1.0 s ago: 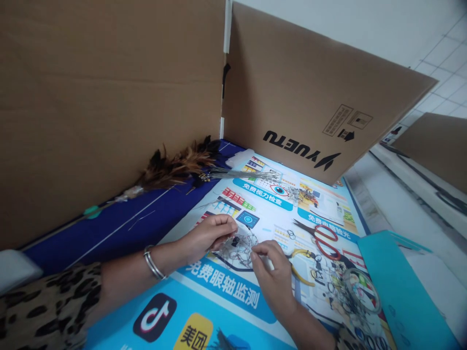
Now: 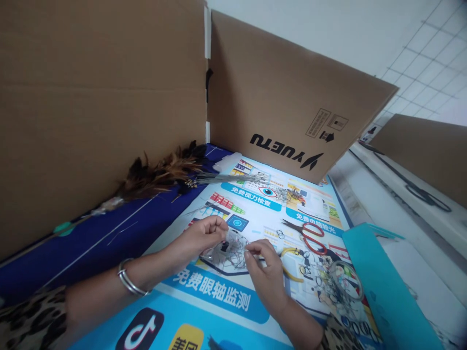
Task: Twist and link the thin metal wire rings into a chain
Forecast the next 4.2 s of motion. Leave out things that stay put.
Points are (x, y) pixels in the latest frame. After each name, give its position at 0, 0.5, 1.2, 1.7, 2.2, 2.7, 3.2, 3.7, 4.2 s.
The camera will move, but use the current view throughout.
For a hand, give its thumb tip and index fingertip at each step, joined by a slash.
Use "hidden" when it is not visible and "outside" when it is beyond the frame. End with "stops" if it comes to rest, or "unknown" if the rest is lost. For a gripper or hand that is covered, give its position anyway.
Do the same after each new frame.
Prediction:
thin metal wire ring chain: (236, 242) (247, 236) (254, 237) (254, 237) (251, 239) stops
left hand: (230, 233)/(227, 231) (243, 229)/(238, 224) (246, 230)/(243, 227) (241, 230)/(239, 232) (239, 231)/(237, 232) (239, 232)/(239, 234) (240, 230)/(240, 230) (236, 232)/(239, 233) (234, 231)/(238, 234)
right hand: (250, 253)/(248, 251) (261, 248)/(258, 245) (271, 247)/(269, 244) (272, 245)/(268, 243) (268, 253)/(265, 243) (264, 251)/(262, 241) stops

